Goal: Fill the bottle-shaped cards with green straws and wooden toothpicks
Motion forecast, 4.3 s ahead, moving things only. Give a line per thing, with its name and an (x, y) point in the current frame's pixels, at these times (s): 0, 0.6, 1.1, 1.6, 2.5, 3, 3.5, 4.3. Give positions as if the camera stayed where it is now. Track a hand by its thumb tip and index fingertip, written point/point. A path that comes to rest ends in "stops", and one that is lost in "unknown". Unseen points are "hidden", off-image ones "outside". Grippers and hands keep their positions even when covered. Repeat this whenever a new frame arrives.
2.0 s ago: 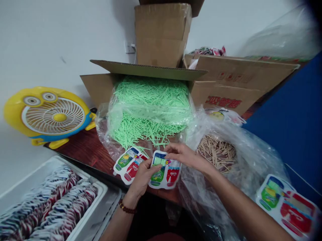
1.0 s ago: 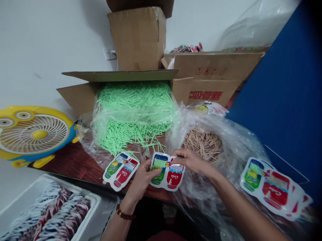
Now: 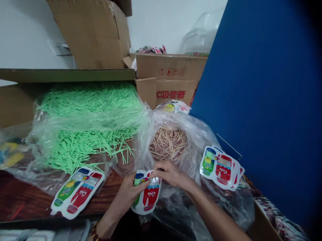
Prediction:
bottle-shaped green and red card: (146, 192) (142, 193) (140, 190) (135, 192) (132, 197) (132, 198) (132, 200) (138, 207)
bunch of wooden toothpicks: hidden hidden hidden hidden hidden (166, 149) (163, 154) (153, 161)
left hand: (150, 182)/(149, 182) (146, 183)/(143, 186) (144, 180)/(141, 183) (139, 180)/(138, 183) (138, 185)/(136, 188) (137, 185)/(136, 188) (138, 185)/(137, 189) (144, 190)/(144, 194)
right hand: (150, 175)/(155, 179) (166, 143)/(165, 146) (182, 136)/(180, 136) (182, 136)/(178, 137) (159, 153)/(159, 154) (165, 148)/(164, 150) (163, 154)/(161, 155) (157, 157)/(157, 155)

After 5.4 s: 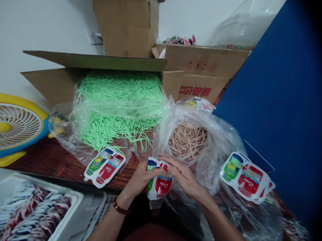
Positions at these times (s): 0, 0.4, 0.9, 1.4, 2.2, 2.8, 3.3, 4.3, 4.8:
bottle-shaped green and red card: (159, 179) (160, 178) (157, 178) (157, 176) (244, 172) (234, 172) stops
bunch of wooden toothpicks: (166, 173) (166, 169) (163, 168) (163, 168) (263, 170) (248, 173) stops
left hand: (163, 171)/(164, 171) (162, 169)/(160, 167) (158, 169)/(157, 168) (158, 172)/(156, 169) (173, 175)/(174, 170) (113, 160)/(114, 157) (97, 160)/(96, 155) (94, 157)/(96, 155) (94, 154)/(92, 157)
right hand: (168, 166)/(160, 159) (163, 175)/(161, 167) (162, 177)/(160, 166) (161, 176)/(160, 167) (256, 170)/(254, 166) (202, 162)/(198, 157) (123, 137)/(123, 141) (107, 132)/(107, 133) (120, 132)/(122, 135)

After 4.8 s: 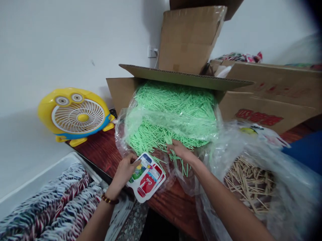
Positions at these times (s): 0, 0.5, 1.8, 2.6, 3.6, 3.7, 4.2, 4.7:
bottle-shaped green and red card: (145, 177) (146, 177) (147, 175) (147, 173) (199, 238) outside outside (218, 239)
bunch of green straws: (169, 142) (184, 152) (185, 157) (194, 159) (222, 183) (229, 186) (226, 193) (206, 198)
left hand: (141, 161)/(138, 163) (144, 162)/(140, 163) (146, 161)/(141, 164) (142, 158)/(140, 160) (189, 197)/(185, 204) (191, 200)/(187, 207) (199, 202)/(196, 205) (201, 197)/(200, 197)
right hand: (166, 144)/(167, 148) (181, 153)/(179, 152) (182, 158)/(180, 156) (192, 156)/(188, 156) (224, 176)/(221, 172) (231, 181)/(227, 176) (223, 195)/(216, 189) (218, 196)/(202, 173)

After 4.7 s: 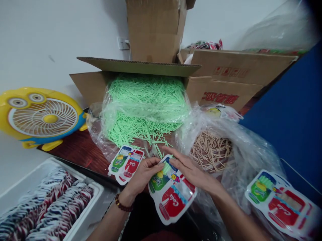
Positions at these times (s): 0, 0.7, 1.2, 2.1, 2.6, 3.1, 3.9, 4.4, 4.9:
bottle-shaped green and red card: (171, 189) (174, 176) (175, 176) (177, 185) (186, 186) (189, 188) (179, 184) (178, 184) (183, 187)
bunch of green straws: (166, 164) (168, 166) (168, 165) (171, 172) (180, 175) (182, 175) (172, 172) (171, 172) (176, 174)
left hand: (165, 165)/(165, 167) (169, 173)/(170, 166) (169, 170)/(170, 168) (183, 177)/(178, 170) (190, 180)/(188, 181) (194, 182)/(188, 186) (184, 176)/(179, 181) (182, 176)/(179, 181) (188, 180)/(184, 183)
right hand: (173, 160)/(165, 148) (177, 163)/(172, 164) (177, 165)/(178, 169) (185, 171)/(187, 174) (194, 173)/(196, 179) (206, 159)/(208, 167) (206, 143)/(210, 146) (204, 140)/(205, 139) (210, 149)/(208, 149)

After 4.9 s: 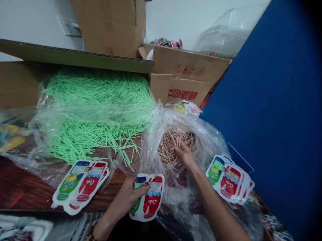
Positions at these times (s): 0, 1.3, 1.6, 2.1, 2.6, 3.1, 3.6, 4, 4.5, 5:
bottle-shaped green and red card: (147, 197) (148, 202) (147, 204) (144, 204) (146, 204) (150, 205) (156, 202) (158, 204) (159, 208) (160, 208)
bunch of green straws: (140, 183) (140, 188) (139, 189) (136, 189) (138, 189) (140, 189) (146, 185) (148, 185) (147, 188) (149, 190)
bunch of wooden toothpicks: (178, 143) (180, 145) (176, 145) (170, 147) (178, 146) (180, 149) (179, 145) (186, 156) (175, 169) (177, 171)
left hand: (152, 187)/(149, 191) (152, 191)/(151, 195) (151, 193)/(150, 195) (148, 191)/(148, 194) (150, 191)/(149, 194) (153, 194)/(152, 198) (160, 192)/(159, 195) (162, 193)/(160, 195) (161, 195)/(161, 193) (163, 198)/(161, 196)
right hand: (175, 146)/(174, 146) (177, 147)/(174, 148) (170, 150)/(171, 145) (163, 150)/(166, 152) (174, 148)/(173, 149) (180, 149)/(179, 148) (179, 147)/(179, 148) (188, 151)/(187, 149) (176, 166)/(175, 162) (179, 167)/(178, 163)

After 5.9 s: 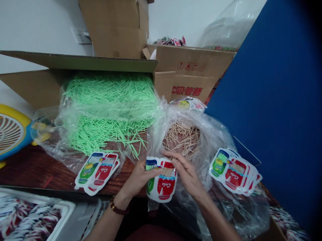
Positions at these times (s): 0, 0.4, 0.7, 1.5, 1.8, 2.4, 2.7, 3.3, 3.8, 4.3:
bottle-shaped green and red card: (162, 179) (158, 178) (158, 174) (156, 170) (156, 168) (201, 162) (225, 168) (218, 163) (218, 163) hidden
bunch of green straws: (151, 166) (150, 166) (147, 164) (147, 163) (146, 160) (189, 157) (218, 154) (217, 153) (217, 153) hidden
bunch of wooden toothpicks: (168, 170) (165, 170) (167, 165) (168, 161) (169, 161) (222, 159) (238, 164) (228, 165) hidden hidden
left hand: (163, 170)/(163, 170) (163, 171)/(163, 169) (159, 166)/(157, 166) (160, 167)/(155, 166) (161, 164)/(158, 165) (169, 169)/(171, 169) (163, 171)/(165, 172) (91, 164)/(92, 161) (90, 165)/(87, 160) (91, 165)/(89, 159)
right hand: (173, 161)/(167, 154) (173, 165)/(171, 162) (166, 169)/(165, 163) (161, 171)/(161, 163) (164, 168)/(163, 161) (215, 160)/(213, 156) (235, 160)/(247, 159) (150, 147)/(145, 147) (120, 141)/(123, 137) (120, 137)/(122, 138)

